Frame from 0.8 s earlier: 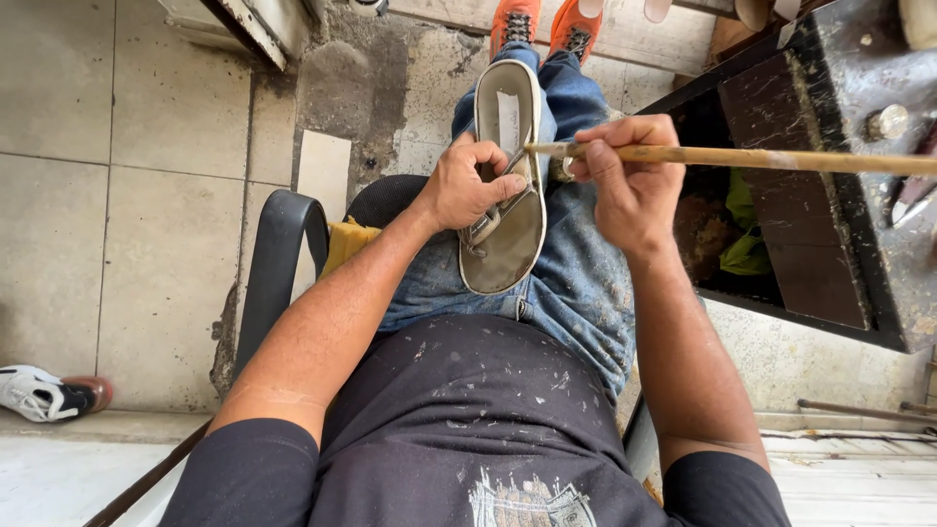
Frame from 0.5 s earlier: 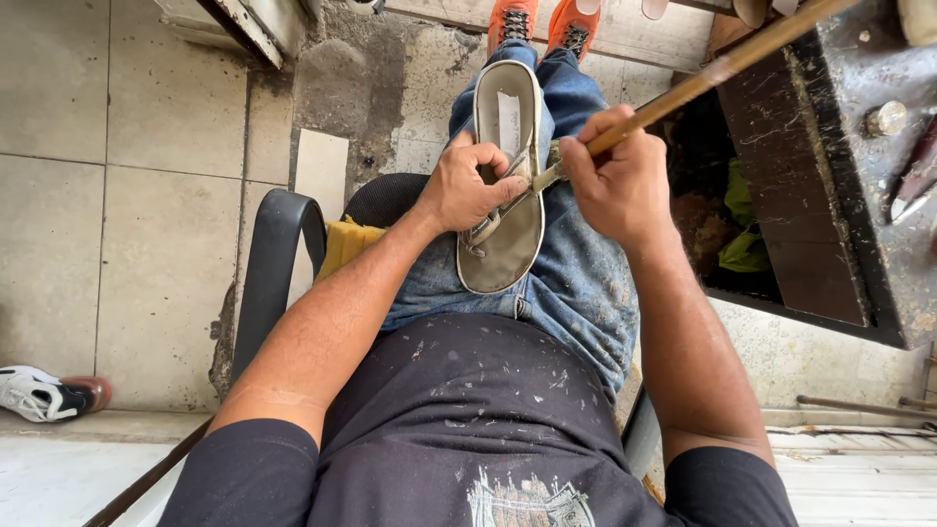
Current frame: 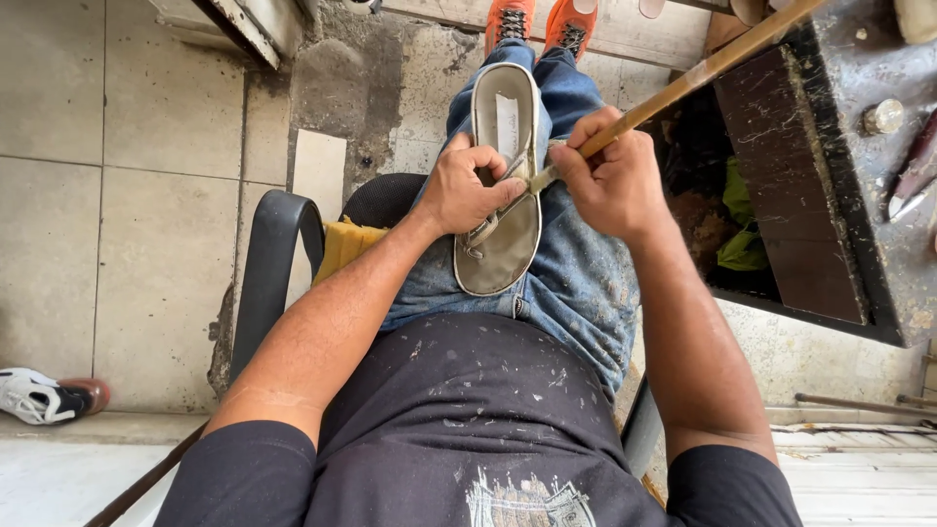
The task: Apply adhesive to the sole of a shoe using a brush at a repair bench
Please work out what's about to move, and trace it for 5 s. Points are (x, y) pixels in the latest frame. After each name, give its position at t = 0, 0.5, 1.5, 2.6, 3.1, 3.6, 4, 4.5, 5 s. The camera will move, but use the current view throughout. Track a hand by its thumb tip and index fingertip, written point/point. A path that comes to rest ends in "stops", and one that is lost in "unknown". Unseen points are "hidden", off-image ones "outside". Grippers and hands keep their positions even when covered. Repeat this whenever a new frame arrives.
grey-beige thong sandal: (499, 180) (499, 181) (499, 182) (504, 186) (503, 180) (499, 201) (509, 211) (528, 225) (527, 226)
long wooden-handled glue brush: (685, 89) (709, 182) (725, 164) (663, 97) (649, 130) (521, 210) (602, 144) (614, 132) (598, 156)
left hand: (521, 187)/(501, 183) (513, 181)/(493, 177) (516, 184)/(496, 180) (526, 191)/(505, 187) (524, 187)/(502, 180) (500, 196)/(456, 177) (523, 221)/(482, 79) (557, 212)/(540, 99) (554, 231)/(537, 94)
right hand: (562, 139)/(579, 138) (571, 145)/(592, 148) (590, 144)/(606, 150) (555, 154)/(573, 150) (572, 192)/(582, 180) (522, 234)/(530, 219) (559, 229)/(536, 226) (569, 206)/(572, 236) (561, 222)/(564, 252)

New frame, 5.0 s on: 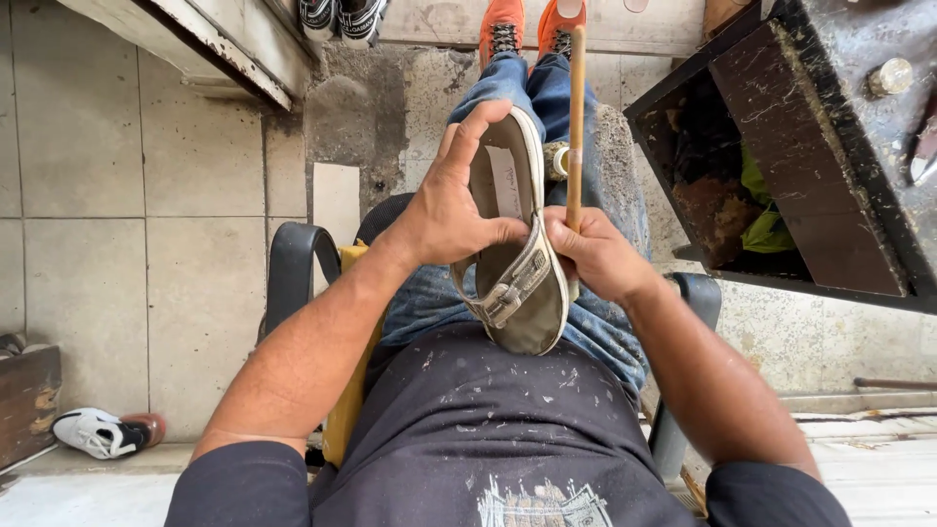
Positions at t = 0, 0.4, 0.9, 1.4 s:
grey-beige thong sandal: (514, 228) (513, 230) (525, 224) (540, 222)
long wooden-handled glue brush: (575, 154) (587, 158) (603, 152) (654, 98)
left hand: (539, 231)/(506, 103) (536, 232)/(493, 99) (551, 227)/(520, 102) (561, 200)/(531, 86)
right hand: (547, 221)/(555, 250) (543, 232)/(522, 248) (565, 222)/(558, 218) (593, 194)/(573, 186)

